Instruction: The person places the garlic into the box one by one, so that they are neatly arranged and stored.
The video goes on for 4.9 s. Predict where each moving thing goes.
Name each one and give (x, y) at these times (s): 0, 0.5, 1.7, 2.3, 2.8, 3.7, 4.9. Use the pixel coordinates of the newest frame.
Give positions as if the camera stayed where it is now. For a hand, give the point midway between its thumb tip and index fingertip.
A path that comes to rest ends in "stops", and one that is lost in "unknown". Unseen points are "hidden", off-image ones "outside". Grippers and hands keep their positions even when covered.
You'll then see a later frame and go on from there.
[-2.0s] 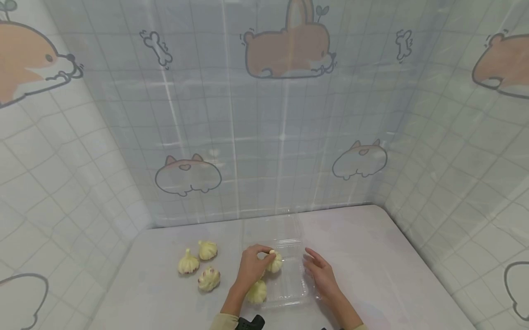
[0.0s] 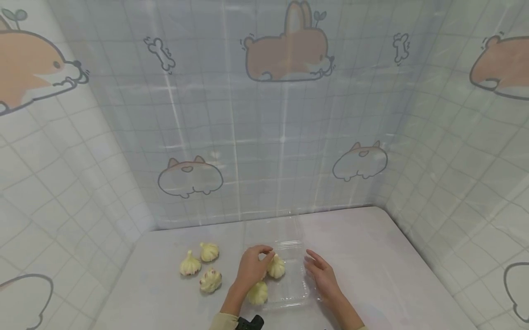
pale garlic bulb: (190, 265) (190, 265) (190, 265) (190, 265) (190, 265) (193, 265) (210, 250)
left hand: (266, 254) (255, 254) (191, 249) (181, 253) (180, 253) (183, 256) (195, 248)

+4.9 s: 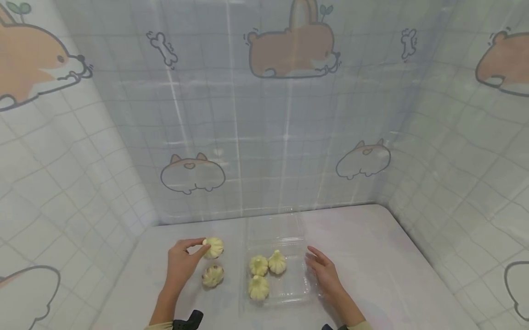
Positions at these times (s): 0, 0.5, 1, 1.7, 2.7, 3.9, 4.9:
pale garlic bulb: (213, 247) (230, 250) (247, 259) (263, 264) (275, 275) (279, 284) (280, 285)
left hand: (198, 245) (217, 248) (236, 255) (254, 260) (268, 270) (273, 277) (273, 279)

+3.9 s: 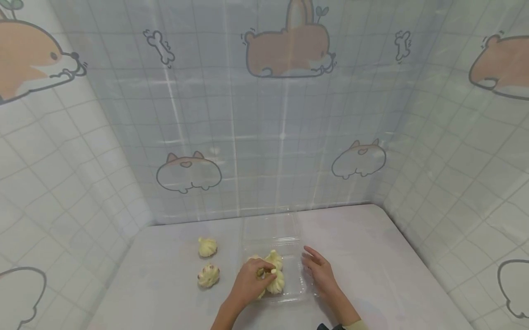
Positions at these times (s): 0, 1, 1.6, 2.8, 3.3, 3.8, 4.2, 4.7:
left hand: (268, 276) (269, 277) (269, 279) (251, 274) (233, 272) (218, 266) (207, 262) (198, 251)

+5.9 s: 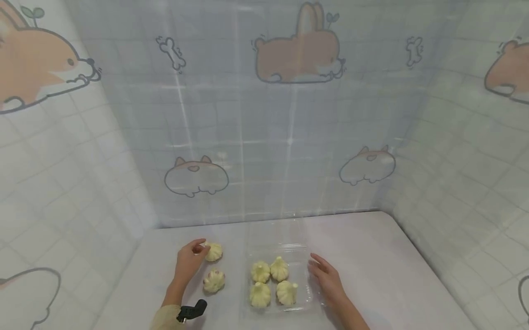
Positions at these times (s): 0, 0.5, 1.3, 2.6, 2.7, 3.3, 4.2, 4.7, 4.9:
pale garlic bulb: (213, 252) (213, 250) (218, 248) (256, 238) (261, 238) (279, 245) (297, 256) (300, 259) (300, 260)
left hand: (197, 246) (198, 245) (205, 241) (246, 231) (250, 231) (270, 238) (291, 251) (294, 253) (295, 254)

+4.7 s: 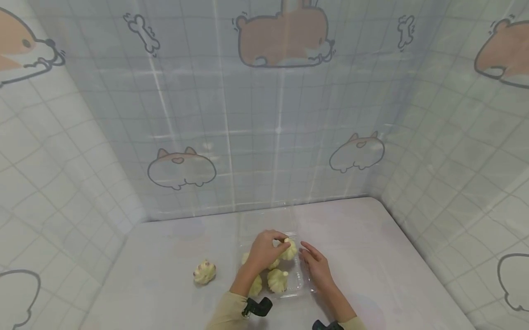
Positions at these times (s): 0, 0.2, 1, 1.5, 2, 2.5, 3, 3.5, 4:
left hand: (282, 244) (283, 245) (285, 250) (285, 252) (284, 252) (283, 248) (270, 248) (258, 253) (244, 254)

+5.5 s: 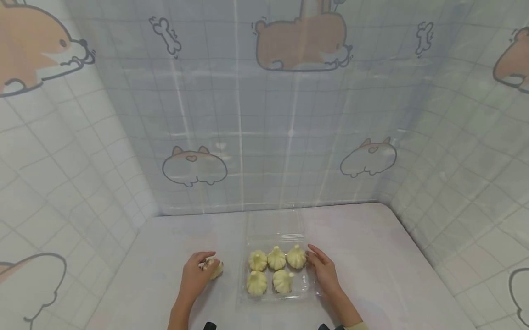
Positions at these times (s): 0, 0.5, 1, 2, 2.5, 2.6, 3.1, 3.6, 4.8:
garlic bulb with purple spots: (212, 268) (213, 267) (213, 269) (212, 278) (209, 286) (209, 286) (212, 284) (225, 272) (278, 264)
left hand: (208, 259) (205, 264) (206, 268) (207, 282) (202, 277) (202, 276) (204, 274) (216, 268) (268, 259)

